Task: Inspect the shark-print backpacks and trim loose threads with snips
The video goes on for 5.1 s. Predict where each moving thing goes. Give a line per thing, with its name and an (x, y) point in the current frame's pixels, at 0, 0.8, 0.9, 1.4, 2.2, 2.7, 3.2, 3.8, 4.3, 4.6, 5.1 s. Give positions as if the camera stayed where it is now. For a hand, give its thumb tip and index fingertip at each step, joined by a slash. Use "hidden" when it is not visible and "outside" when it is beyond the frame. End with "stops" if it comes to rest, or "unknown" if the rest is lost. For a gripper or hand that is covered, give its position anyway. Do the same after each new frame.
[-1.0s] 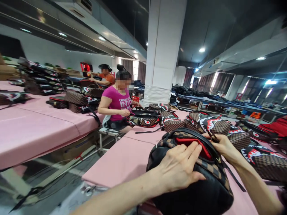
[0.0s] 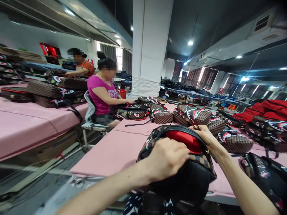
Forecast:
checkered shark-print backpack: (177, 164) (177, 165) (177, 163) (181, 167) (177, 166) (173, 165) (176, 162) (175, 158) (174, 160) stops
black thread snips: (196, 127) (191, 128) (192, 127) (195, 126) (206, 158) (205, 151) (206, 149) (201, 150) (200, 148) (179, 147) (175, 146)
left hand: (186, 150)/(185, 148) (176, 128)/(171, 132) (177, 127)/(170, 131) (192, 142)/(190, 142) (197, 140)/(181, 150) (177, 141)/(178, 144) (172, 155)/(171, 154) (168, 155)/(157, 148) (164, 143)/(163, 147) (158, 142)/(159, 147) (161, 146)/(161, 148)
right hand: (188, 132)/(188, 133) (187, 134)/(188, 134) (190, 134)/(194, 134) (189, 131)/(194, 135) (195, 158)/(188, 152) (194, 153)/(187, 144) (194, 151)/(190, 145) (188, 150)/(187, 149) (193, 150)/(197, 137) (185, 148)/(185, 142) (183, 147)/(180, 143)

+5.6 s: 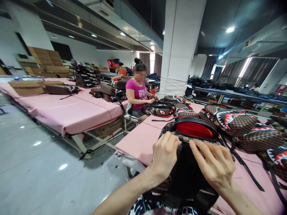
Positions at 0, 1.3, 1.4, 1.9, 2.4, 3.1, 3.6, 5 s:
checkered shark-print backpack: (188, 164) (184, 195) (176, 196) (176, 183) (176, 183) (174, 184) (176, 181) (177, 183)
black thread snips: (191, 144) (223, 157) (225, 158) (198, 182) (200, 183) (193, 200) (162, 199) outside
left hand: (178, 140)/(179, 144) (175, 135)/(185, 141) (177, 135)/(183, 142) (166, 166)/(171, 172) (165, 167)/(171, 174) (158, 181)/(162, 184) (158, 192)/(159, 194) (202, 214)/outside

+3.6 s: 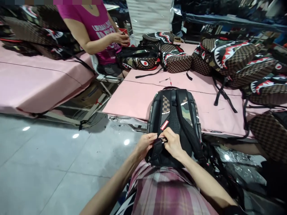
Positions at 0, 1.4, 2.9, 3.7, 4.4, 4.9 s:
black thread snips: (164, 140) (205, 140) (193, 128) (192, 134) (192, 134) (186, 133)
left hand: (159, 137)/(160, 137) (196, 139)/(195, 140) (185, 132)/(184, 134) (182, 133)/(183, 135) (179, 134)/(179, 135) (180, 133)/(179, 135)
right hand: (165, 140)/(158, 141) (197, 141)/(196, 142) (190, 131)/(193, 135) (195, 136)/(194, 133) (195, 135)/(194, 133) (190, 135)/(189, 132)

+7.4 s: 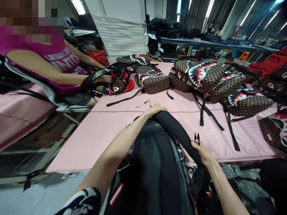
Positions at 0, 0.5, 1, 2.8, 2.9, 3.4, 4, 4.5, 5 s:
checkered shark-print backpack: (152, 167) (157, 179) (156, 189) (153, 180) (153, 182) (151, 195) (155, 203) (155, 200) (155, 204)
black thread snips: (197, 139) (203, 152) (204, 152) (203, 167) (206, 173) (166, 173) (167, 163) (164, 168) (165, 174)
left hand: (167, 110)/(163, 114) (170, 114)/(166, 117) (157, 131)/(154, 120) (109, 137)/(114, 136) (109, 138)/(115, 138) (152, 148)/(149, 140) (143, 182)/(153, 169) (157, 151)/(155, 153) (150, 179)/(151, 180)
right hand: (190, 143)/(187, 144) (195, 154)/(191, 156) (195, 154)/(191, 154) (192, 170)/(193, 166) (194, 176)/(196, 170) (157, 173)/(154, 172) (166, 164)/(162, 161) (168, 165)/(166, 169) (175, 180)/(163, 174)

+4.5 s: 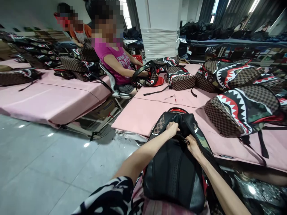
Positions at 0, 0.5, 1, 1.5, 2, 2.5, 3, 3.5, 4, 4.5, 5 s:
black thread snips: (185, 141) (184, 146) (182, 137) (180, 138) (183, 132) hidden hidden hidden (182, 129) (180, 128) (180, 127)
left hand: (180, 130)/(178, 131) (174, 144)/(174, 146) (173, 145)/(173, 147) (173, 144)/(173, 146) (173, 138)/(175, 135) (177, 137)/(177, 137) (173, 131)/(173, 131) (174, 129)/(173, 131) (176, 144)/(173, 146) (175, 143)/(172, 146) (175, 142)/(171, 145)
right hand: (188, 139)/(186, 142) (193, 153)/(183, 146) (184, 138)/(183, 136) (180, 140)/(178, 139) (182, 130)/(181, 130) (182, 135)/(182, 133) (180, 135)/(180, 136) (180, 134)/(179, 136) (181, 131)/(180, 129) (180, 130)/(179, 130) (180, 129)/(178, 127)

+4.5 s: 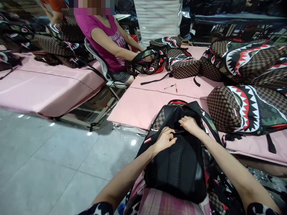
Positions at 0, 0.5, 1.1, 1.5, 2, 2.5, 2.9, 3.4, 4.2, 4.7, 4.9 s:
checkered shark-print backpack: (177, 150) (178, 151) (179, 149) (179, 149) (178, 148) (178, 149) (179, 148) (179, 148) (195, 129) (172, 154) (173, 147)
right hand: (181, 124)/(181, 124) (181, 124)/(180, 121) (183, 123)/(181, 124) (181, 122)/(180, 123) (182, 122)/(180, 124) (182, 123)/(181, 122) (182, 122)/(180, 123) (181, 123)/(181, 123) (183, 138)/(186, 126) (206, 192)/(197, 186) (204, 177)/(196, 171)

